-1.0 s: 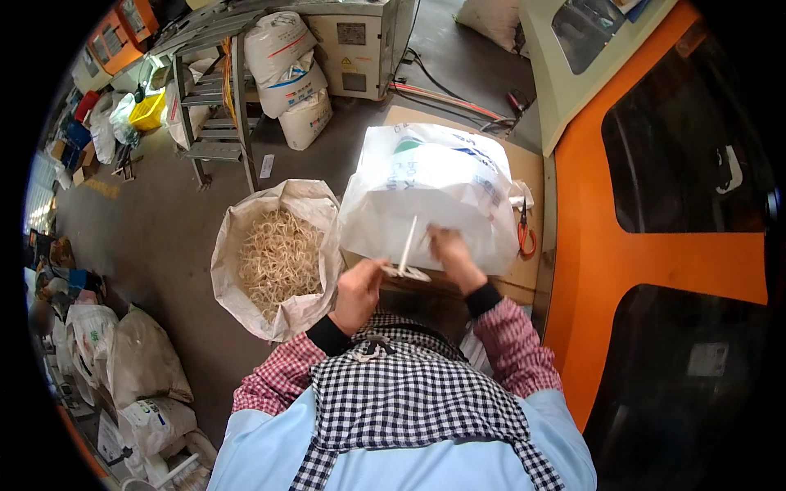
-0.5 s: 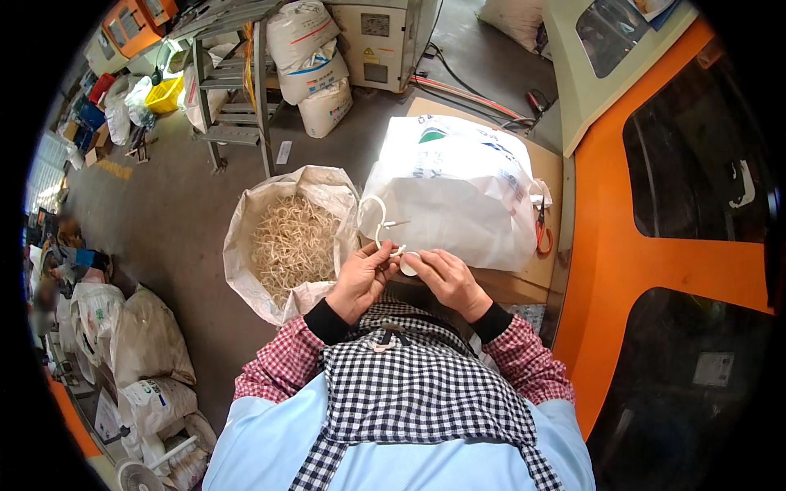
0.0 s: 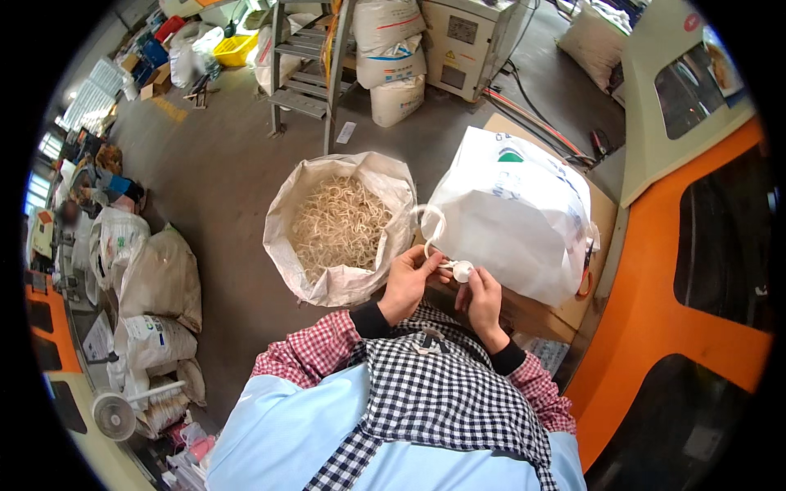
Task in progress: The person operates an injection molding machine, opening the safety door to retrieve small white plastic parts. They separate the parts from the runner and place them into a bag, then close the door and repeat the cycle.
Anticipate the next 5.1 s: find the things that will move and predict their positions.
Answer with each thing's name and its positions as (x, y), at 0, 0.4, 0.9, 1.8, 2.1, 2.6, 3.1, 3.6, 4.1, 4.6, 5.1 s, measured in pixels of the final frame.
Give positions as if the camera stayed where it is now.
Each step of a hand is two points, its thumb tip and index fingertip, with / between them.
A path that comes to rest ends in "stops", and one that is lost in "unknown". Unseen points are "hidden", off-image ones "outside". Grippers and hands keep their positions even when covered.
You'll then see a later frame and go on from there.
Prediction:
curved white plastic runner: (434, 236) (405, 243) hidden hidden hidden hidden hidden hidden hidden hidden hidden
white plastic disc with stem: (463, 271) (499, 264) hidden hidden hidden hidden hidden hidden hidden hidden hidden
left hand: (438, 255)/(444, 256) (399, 251)/(401, 235) (469, 267)/(467, 254) (531, 254)/(528, 258) (526, 380)/(520, 381) (566, 464)/(574, 467) (621, 452)/(616, 451) (671, 360)/(661, 358) (673, 354)/(663, 348) (670, 354)/(662, 348) (592, 408)/(619, 401)
right hand: (472, 272)/(464, 279) (500, 252)/(500, 263) (471, 262)/(471, 275) (557, 453)/(568, 450) outside outside (582, 486)/(585, 484) (674, 477)/(676, 473) (688, 468)/(689, 462) (688, 476)/(689, 470) (611, 480)/(614, 471)

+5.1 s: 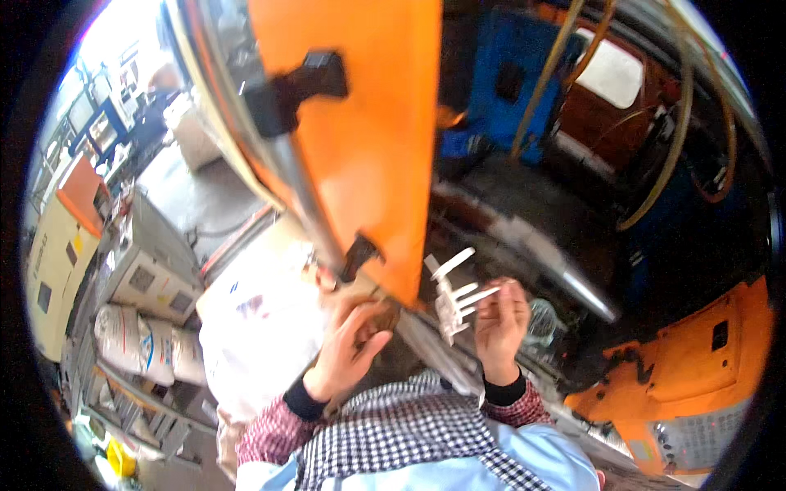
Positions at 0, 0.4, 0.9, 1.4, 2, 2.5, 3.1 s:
white runner with four molded parts: (452, 296) (331, 343) (297, 355) (265, 354) (294, 336) hidden hidden
left hand: (383, 335)/(380, 303) (343, 358)/(354, 360) (318, 366)/(326, 363) (261, 345)/(262, 355) (460, 344)/(451, 346) (525, 299)/(532, 311) (514, 298)/(525, 305)
right hand: (510, 285)/(497, 283) (383, 324)/(374, 318) (342, 386)/(343, 384) (514, 324)/(517, 317) (535, 323)/(536, 317) stops

